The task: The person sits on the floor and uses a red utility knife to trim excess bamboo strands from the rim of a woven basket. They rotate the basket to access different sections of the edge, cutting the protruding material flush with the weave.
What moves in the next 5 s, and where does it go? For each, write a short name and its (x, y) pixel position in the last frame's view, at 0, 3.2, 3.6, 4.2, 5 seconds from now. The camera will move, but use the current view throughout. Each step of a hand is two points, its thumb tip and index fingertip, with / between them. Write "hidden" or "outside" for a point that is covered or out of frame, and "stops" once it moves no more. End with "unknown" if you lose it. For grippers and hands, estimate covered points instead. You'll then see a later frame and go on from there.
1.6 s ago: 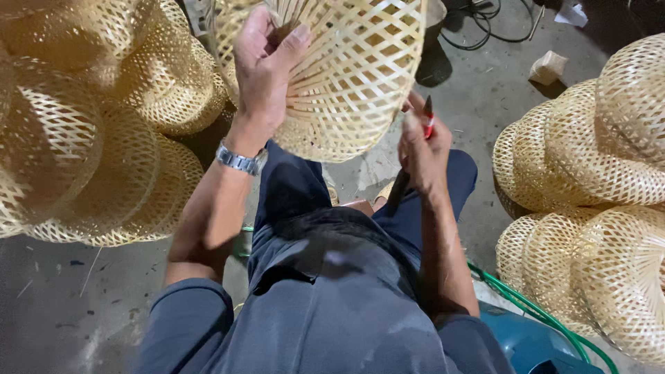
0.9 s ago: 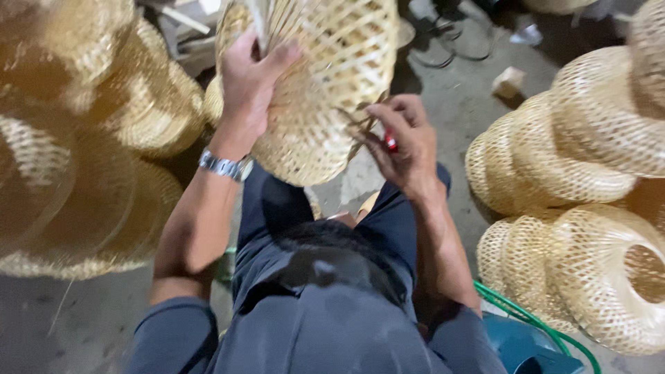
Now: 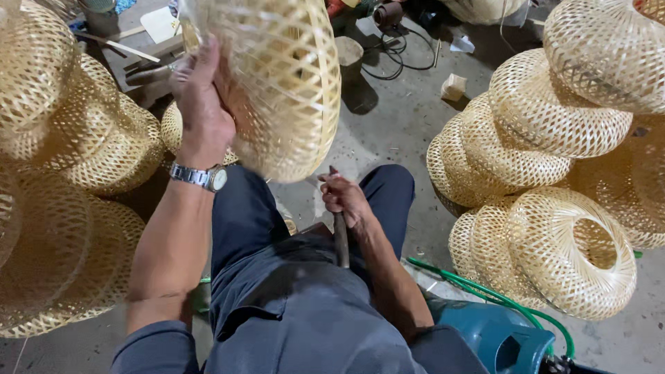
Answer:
woven bamboo basket: (265, 73) (287, 100) (276, 95) (269, 91) (251, 102)
red utility knife: (339, 216) (367, 209) (362, 215) (375, 161) (343, 148)
left hand: (205, 40)/(220, 44) (207, 44)/(210, 51) (221, 48)/(219, 51) (260, 54)/(258, 50) (295, 79)/(274, 63)
right hand: (328, 177)/(320, 174) (357, 157)/(355, 139) (351, 157)/(349, 141) (348, 145)/(366, 117) (333, 145)/(345, 127)

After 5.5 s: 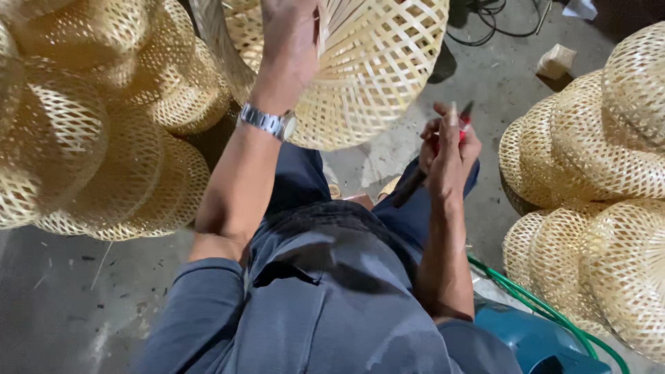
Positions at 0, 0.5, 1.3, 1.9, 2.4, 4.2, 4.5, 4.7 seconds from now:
woven bamboo basket: (327, 52) (294, 60) (281, 61) (280, 60) (282, 56) hidden hidden (354, 75)
red utility knife: (431, 156) (406, 129) (404, 117) (409, 119) (410, 117) (399, 172) (440, 147) (437, 139)
left hand: outside (349, 4)/(336, 31) (357, 28)/(360, 27) (359, 34)/(345, 18) (359, 35)/(341, 11) unknown
right hand: (453, 116)/(435, 110) (403, 128)/(417, 100) (385, 120)/(443, 79) (390, 118)/(448, 75) (396, 117)/(439, 70) (397, 129)/(382, 137) (407, 133)/(425, 108) (394, 127)/(420, 102)

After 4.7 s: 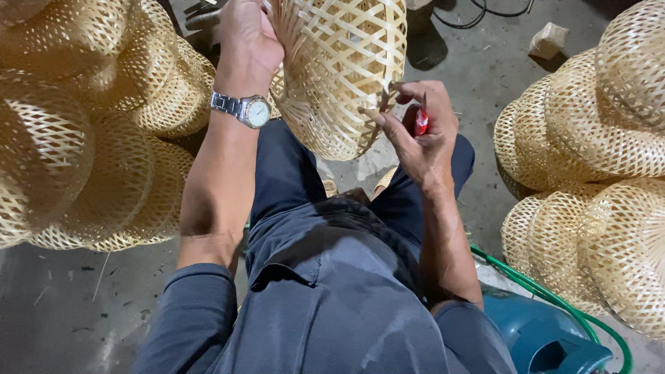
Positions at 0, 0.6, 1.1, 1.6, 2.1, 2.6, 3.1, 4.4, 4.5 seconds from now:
woven bamboo basket: (335, 64) (344, 48) (334, 47) (328, 46) (331, 51) (319, 36) (310, 43) stops
red utility knife: (421, 125) (419, 138) (377, 177) (374, 176) (374, 178) (374, 178) (438, 119) (434, 97) (429, 96)
left hand: outside outside outside outside outside outside outside/(302, 2) (321, 3)/(320, 15) (323, 4)/outside
right hand: (378, 115)/(401, 88) (389, 113)/(410, 94) (371, 136)/(362, 140) (373, 135)/(359, 141) (377, 133)/(356, 144) (379, 134)/(357, 144) (415, 101)/(419, 94) (400, 85)/(415, 65) (398, 87)/(415, 66)

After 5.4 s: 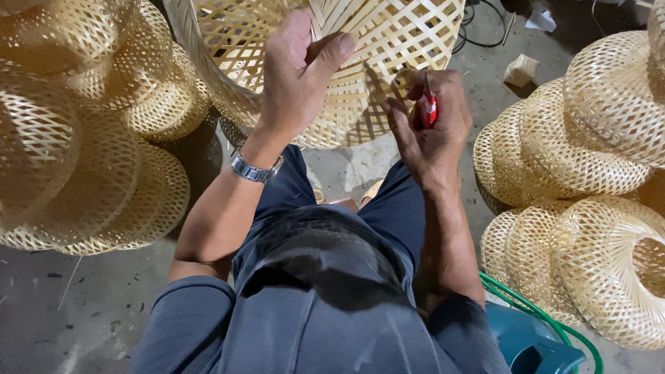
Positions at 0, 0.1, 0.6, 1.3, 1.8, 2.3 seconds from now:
woven bamboo basket: (317, 50) (317, 51) (307, 45) (320, 51) (329, 66) (329, 69)
red utility knife: (428, 112) (424, 111) (414, 119) (432, 130) (442, 122) (426, 113)
left hand: (347, 46)/(341, 25) (348, 46)/(341, 28) (343, 56)/(336, 35) (334, 32)/(331, 11) (317, 9)/outside (329, 20)/(328, 19)
right hand: (391, 101)/(414, 81) (392, 103)/(413, 79) (382, 108)/(401, 87) (420, 100)/(433, 75) (405, 103)/(422, 82) (378, 99)/(401, 85)

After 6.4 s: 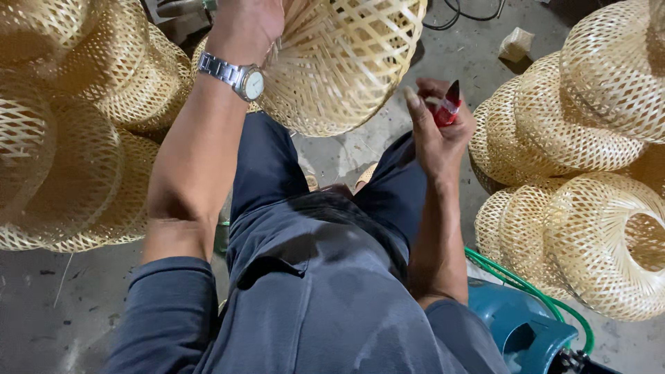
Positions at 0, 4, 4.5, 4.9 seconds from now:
red utility knife: (445, 116) (389, 155) (358, 179) (373, 160)
right hand: (413, 96)/(420, 88) (397, 116)/(381, 118) (355, 151)/(347, 151) (382, 116)/(357, 121)

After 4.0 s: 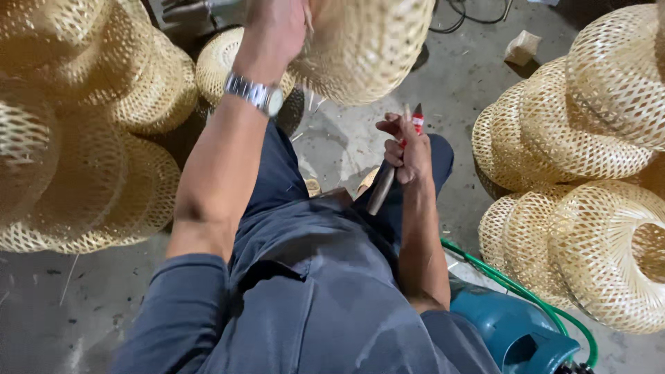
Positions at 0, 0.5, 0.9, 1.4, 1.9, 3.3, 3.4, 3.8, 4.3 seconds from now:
woven bamboo basket: hidden hidden (355, 41) (346, 39) (333, 37) outside outside outside (351, 24)
red utility knife: (397, 158) (363, 180) (380, 163) (369, 178) (368, 179) (368, 187) (369, 188) (369, 166) (360, 178)
right hand: (406, 118)/(389, 120) (361, 152)/(353, 152) (390, 118)/(365, 123) (372, 139)/(353, 147) (374, 139)/(351, 148) (369, 145)/(354, 157) (369, 145)/(353, 157) (382, 117)/(352, 128) (374, 123)/(350, 120)

